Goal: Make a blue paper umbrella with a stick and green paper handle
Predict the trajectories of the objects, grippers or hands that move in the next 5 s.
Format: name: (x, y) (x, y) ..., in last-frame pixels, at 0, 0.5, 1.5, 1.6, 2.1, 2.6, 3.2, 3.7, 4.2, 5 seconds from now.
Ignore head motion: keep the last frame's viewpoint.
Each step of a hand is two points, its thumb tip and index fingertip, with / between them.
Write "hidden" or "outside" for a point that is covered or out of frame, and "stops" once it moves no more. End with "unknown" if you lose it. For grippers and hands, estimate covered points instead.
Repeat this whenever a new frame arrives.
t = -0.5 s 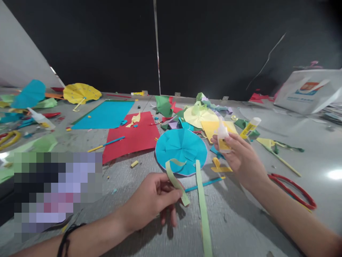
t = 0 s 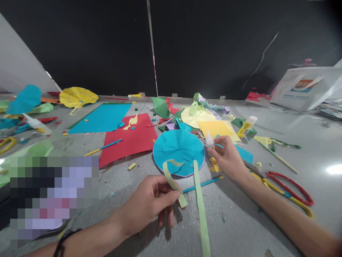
long light green paper strip: (201, 211) (201, 211) (206, 212) (207, 212) (197, 227) (191, 227) (192, 230) stops
left hand: (187, 193)/(181, 200) (188, 192)/(182, 200) (186, 189)/(180, 194) (186, 189)/(180, 193) (191, 201)/(184, 197) (185, 193)/(180, 196) (189, 190)/(184, 199) (189, 190)/(188, 200) (188, 186)/(184, 205) (189, 194)/(184, 207)
right hand: (205, 147)/(214, 142) (210, 149)/(212, 141) (198, 170)/(191, 173) (198, 170)/(191, 173) (188, 185)/(186, 191) (181, 200)/(188, 198) (182, 198)/(187, 202) (186, 199)/(188, 203) (184, 198)/(188, 201) (182, 195)/(186, 197)

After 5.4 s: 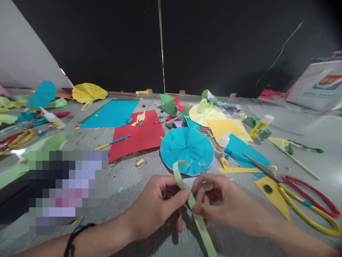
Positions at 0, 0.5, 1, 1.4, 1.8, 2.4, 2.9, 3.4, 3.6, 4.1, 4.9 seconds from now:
curled light green paper strip: (177, 175) (178, 175) (177, 175) (177, 175) (178, 176) (177, 175) (179, 179) (177, 176) (178, 177) (178, 177) (183, 183)
long light green paper strip: (203, 231) (206, 231) (209, 231) (209, 232) (211, 234) (209, 234) (213, 238) (207, 231) (207, 233) (204, 224) (213, 245)
left hand: (197, 193)/(191, 206) (198, 193)/(191, 203) (194, 193)/(191, 203) (195, 193)/(190, 203) (197, 195)/(189, 206) (199, 197)/(187, 202) (200, 199)/(192, 209) (201, 198)/(189, 205) (198, 197)/(188, 206) (202, 200)/(191, 206) (204, 212)/(195, 219)
right hand: (191, 208)/(194, 199) (192, 200)/(195, 202) (189, 199)/(197, 208) (189, 206)/(199, 211) (188, 204)/(194, 227) (187, 221)/(207, 228) (187, 208)/(191, 237) (192, 199)/(192, 232) (188, 202)/(191, 234) (189, 235)/(193, 237) (188, 220)/(190, 254)

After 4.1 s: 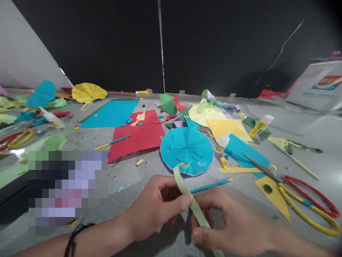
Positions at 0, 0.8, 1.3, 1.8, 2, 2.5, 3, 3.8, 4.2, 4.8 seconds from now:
curled light green paper strip: (178, 177) (182, 183) (182, 185) (175, 175) (173, 172) (172, 165) (175, 169) (175, 168) (175, 168) (175, 171)
long light green paper strip: (204, 224) (213, 244) (214, 247) (206, 225) (203, 217) (203, 209) (208, 212) (203, 218) (204, 219) (211, 221)
left hand: (202, 200)/(191, 206) (204, 212)/(195, 219) (201, 213)/(195, 220) (199, 194)/(185, 200) (195, 188)/(183, 196) (195, 181)/(183, 190) (196, 184)/(186, 195) (197, 183)/(188, 195) (193, 182)/(185, 193) (189, 178)/(183, 197)
right hand: (189, 235)/(193, 236) (188, 220)/(190, 253) (185, 234)/outside (187, 246)/(197, 253) (193, 222)/(201, 228) (205, 180)/(198, 188) (210, 208)/(191, 206) (210, 203)/(189, 214) (215, 196)/(193, 213) (214, 179)/(194, 213)

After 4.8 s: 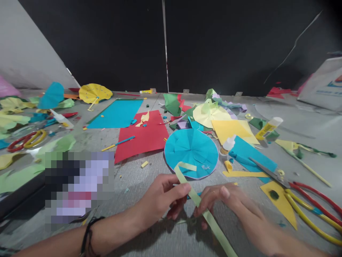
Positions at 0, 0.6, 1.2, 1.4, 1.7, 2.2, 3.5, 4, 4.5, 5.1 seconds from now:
curled light green paper strip: (180, 175) (191, 165) (190, 166) (190, 166) (189, 166) (195, 160) (204, 165) (206, 166) (208, 168) (219, 185)
long light green paper strip: (215, 228) (230, 223) (232, 225) (232, 225) (232, 224) (213, 227) (181, 230) (175, 231) (171, 233) (177, 246)
left hand: (193, 184)/(187, 201) (199, 193)/(196, 187) (202, 215)/(195, 198) (203, 208)/(200, 200) (203, 209)/(201, 202) (206, 214)/(198, 204) (205, 201)/(201, 218) (199, 196)/(189, 215) (199, 196)/(196, 211) (202, 226)/(201, 235)
right hand: (219, 186)/(198, 218) (229, 171)/(209, 201) (232, 173)/(209, 203) (233, 175)/(210, 206) (231, 174)/(210, 205) (230, 182)/(201, 192) unknown

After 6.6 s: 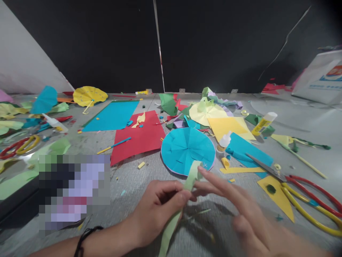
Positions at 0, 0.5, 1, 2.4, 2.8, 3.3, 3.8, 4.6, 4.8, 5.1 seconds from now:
curled light green paper strip: (194, 168) (202, 177) (208, 183) (209, 179) (212, 182) (210, 178) (203, 171) (200, 169) stops
long light green paper strip: (170, 228) (174, 239) (173, 244) (174, 244) (174, 243) (174, 243) (171, 236) (169, 234) (170, 232) (158, 238)
left hand: (195, 193)/(195, 209) (200, 205)/(204, 216) (195, 217)/(200, 220) (198, 217)/(203, 233) (199, 213)/(198, 230) (199, 211)/(197, 230) (197, 196)/(193, 214) (196, 192)/(192, 204) (198, 194)/(196, 200) (201, 201)/(193, 195)
right hand: (229, 237)/(203, 174) outside/(188, 222) outside/(179, 229) outside/(177, 211) outside/(189, 188) outside/(201, 184) (223, 204)/(209, 162) (206, 199)/(191, 184) (206, 199)/(188, 184) (207, 198)/(188, 187)

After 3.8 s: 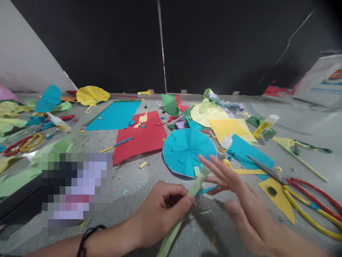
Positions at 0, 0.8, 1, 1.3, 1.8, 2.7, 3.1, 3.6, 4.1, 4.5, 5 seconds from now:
curled light green paper strip: (205, 171) (202, 170) (202, 170) (201, 169) (206, 167) (208, 164) (208, 166) (208, 165) (211, 163) (213, 158) (212, 161)
long light green paper strip: (173, 235) (171, 233) (173, 232) (160, 236) (170, 216) (173, 217) (184, 215) (192, 199) (187, 196) (194, 183) (197, 179)
left hand: (199, 197)/(194, 215) (198, 192)/(193, 204) (200, 194)/(198, 200) (203, 201)/(195, 196) (186, 177)/(187, 188) (193, 184)/(195, 196) (198, 196)/(201, 193) (193, 187)/(196, 187) (180, 174)/(190, 174) (195, 186)/(189, 181) (193, 184)/(193, 189)
right hand: (225, 204)/(211, 163) (208, 200)/(193, 184) (208, 199)/(191, 184) (208, 199)/(191, 187) (208, 192)/(195, 180) (220, 186)/(212, 185) (215, 190)/(203, 182) (214, 184)/(204, 172) (208, 190)/(199, 188) (214, 169)/(206, 164) (210, 178)/(203, 177)

